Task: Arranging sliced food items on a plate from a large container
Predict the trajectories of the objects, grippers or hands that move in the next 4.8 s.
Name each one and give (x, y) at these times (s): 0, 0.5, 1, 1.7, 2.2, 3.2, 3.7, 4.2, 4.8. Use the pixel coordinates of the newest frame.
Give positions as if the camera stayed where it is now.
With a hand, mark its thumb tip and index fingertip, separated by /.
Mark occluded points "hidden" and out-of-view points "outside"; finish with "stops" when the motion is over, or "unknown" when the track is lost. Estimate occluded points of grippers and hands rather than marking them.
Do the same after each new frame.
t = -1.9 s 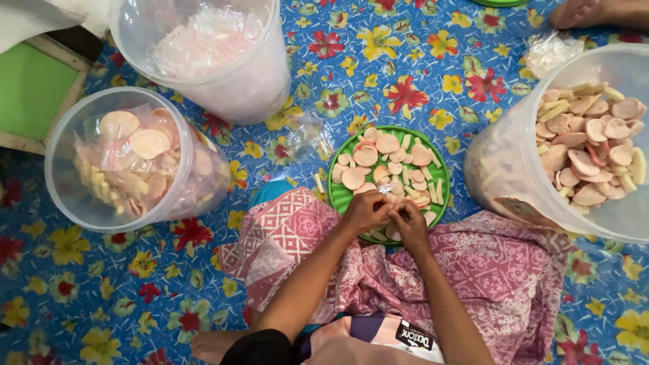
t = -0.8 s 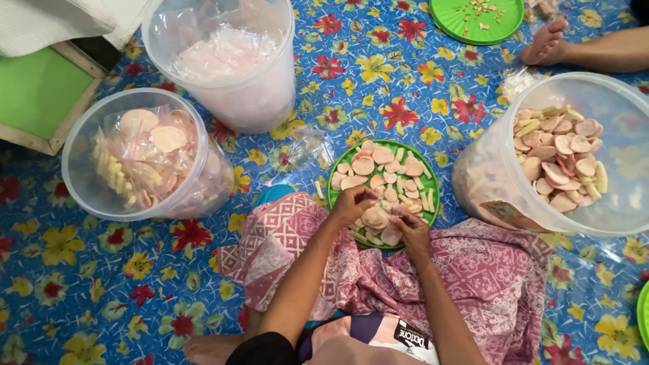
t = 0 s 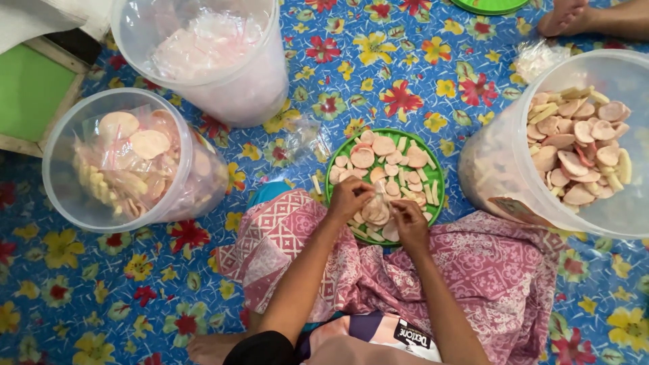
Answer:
small clear plastic bag: (378, 200) (367, 189) (347, 175) (330, 166) (335, 160) (340, 161) (342, 163) (362, 187) (377, 209)
left hand: (374, 198)/(373, 190) (366, 186)/(364, 180) (347, 173)/(342, 168) (323, 162)/(319, 158) (328, 161)/(324, 156) (333, 163)/(329, 158) (335, 164)/(332, 158) (352, 182)/(351, 176) (372, 207)/(373, 200)
right hand: (391, 211)/(390, 203) (392, 209)/(393, 206) (391, 214)/(394, 204) (342, 191)/(334, 175) (365, 161)/(365, 145) (390, 170)/(386, 161) (367, 193)/(367, 178) (379, 199)/(380, 194) (389, 218)/(393, 212)

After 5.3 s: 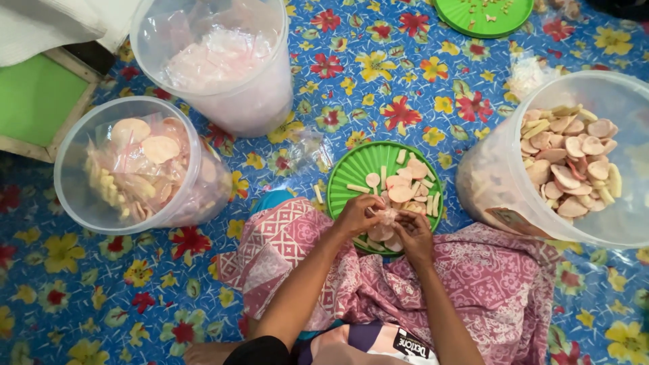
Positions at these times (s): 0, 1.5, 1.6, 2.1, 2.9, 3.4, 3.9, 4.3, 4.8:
small clear plastic bag: (384, 222) (381, 222) (378, 219) (346, 180) (366, 198) (382, 218) stops
left hand: (383, 220)/(386, 207) (383, 217)/(386, 206) (381, 211)/(381, 196) (345, 179)/(341, 170) (366, 194)/(364, 183) (377, 216)/(380, 206) (385, 223)/(391, 201) (386, 225)/(392, 197) (390, 222)/(393, 196)
right hand: (395, 222)/(404, 208) (388, 221)/(405, 208) (385, 216)/(402, 201) (377, 182)/(373, 173) (394, 204)/(397, 199) (401, 222)/(402, 217) (401, 219)/(401, 214) (392, 222)/(401, 210) (395, 220)/(402, 212)

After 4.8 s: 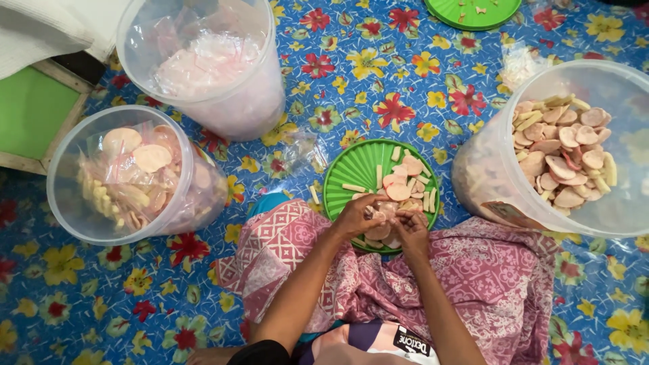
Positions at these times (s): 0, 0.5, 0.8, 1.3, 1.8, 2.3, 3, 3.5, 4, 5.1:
small clear plastic bag: (381, 218) (378, 219) (370, 213) (344, 188) (349, 185) (371, 210) (381, 218) (379, 213) (381, 212) (375, 217)
left hand: (387, 221)/(390, 196) (382, 218)/(384, 195) (376, 208)/(376, 189) (349, 185)/(344, 170) (349, 182)/(345, 167) (365, 203)/(370, 190) (376, 218)/(381, 202) (383, 220)/(383, 191) (377, 207)/(383, 187) (373, 213)/(369, 185)
right hand: (392, 219)/(399, 211) (392, 212)/(396, 209) (387, 204)/(391, 203) (369, 193)/(372, 188) (349, 217)/(350, 214) (392, 218)/(394, 210) (393, 218)/(394, 211) (393, 215)/(396, 206) (395, 213)/(398, 210) (393, 219)/(400, 216)

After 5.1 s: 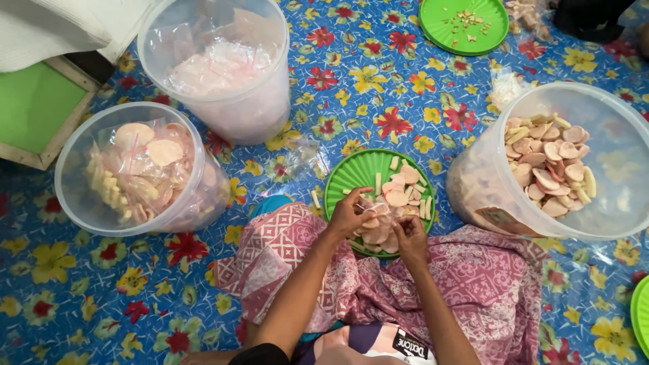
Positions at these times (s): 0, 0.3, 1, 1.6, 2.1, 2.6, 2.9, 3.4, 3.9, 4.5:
small clear plastic bag: (376, 219) (376, 220) (375, 220) (376, 222) (375, 224) (376, 226) (376, 226) (377, 226) (362, 212) (168, 168)
left hand: (375, 215)/(371, 187) (378, 218)/(375, 200) (372, 207)/(367, 204) (378, 215)/(378, 205) (380, 215)/(377, 211) (381, 215)/(379, 213) (381, 213)/(375, 212) (378, 213)/(370, 214) (360, 201)/(354, 203) (158, 167)/(163, 173)
right hand: (394, 221)/(400, 219) (395, 218)/(399, 216) (395, 213)/(396, 210) (385, 219)/(383, 215) (381, 221)/(386, 208) (382, 221)/(384, 221) (384, 219)/(386, 221) (389, 222)/(393, 226) (414, 220)/(409, 227) (401, 221)/(399, 226)

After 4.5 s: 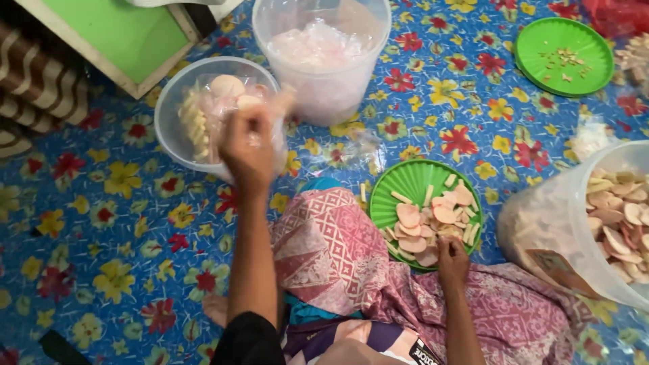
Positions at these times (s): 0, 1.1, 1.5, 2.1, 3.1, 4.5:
small clear plastic bag: (266, 114) (194, 132) stops
small clear plastic bag: hidden hidden (362, 150) (365, 149) (430, 228) (424, 220)
left hand: (262, 109)/(264, 115) (322, 142)/(318, 137) (364, 165)/(362, 159) (365, 146)/(366, 146) (426, 219)/(426, 216) (414, 209)/(418, 195)

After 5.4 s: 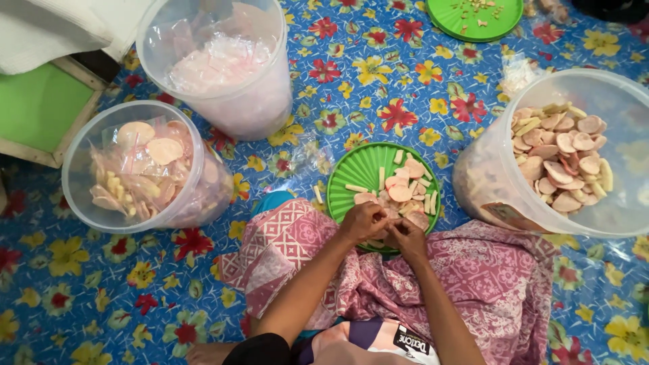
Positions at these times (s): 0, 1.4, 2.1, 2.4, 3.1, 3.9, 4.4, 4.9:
small clear plastic bag: (387, 223) (379, 210) (382, 222) (382, 221) (383, 213) (360, 191) (361, 190) (372, 201)
left hand: (389, 221)/(385, 216) (373, 194)/(376, 186) (379, 226)/(381, 217) (381, 218)/(381, 213) (382, 218)/(382, 210) (353, 185)/(351, 182) (356, 190)/(355, 185) (366, 198)/(367, 192)
right hand: (387, 225)/(389, 222) (392, 223)/(397, 213) (388, 231)/(384, 223) (387, 229)/(383, 222) (386, 224)/(383, 219) (414, 215)/(414, 207) (408, 199)/(418, 193) (406, 210)/(411, 205)

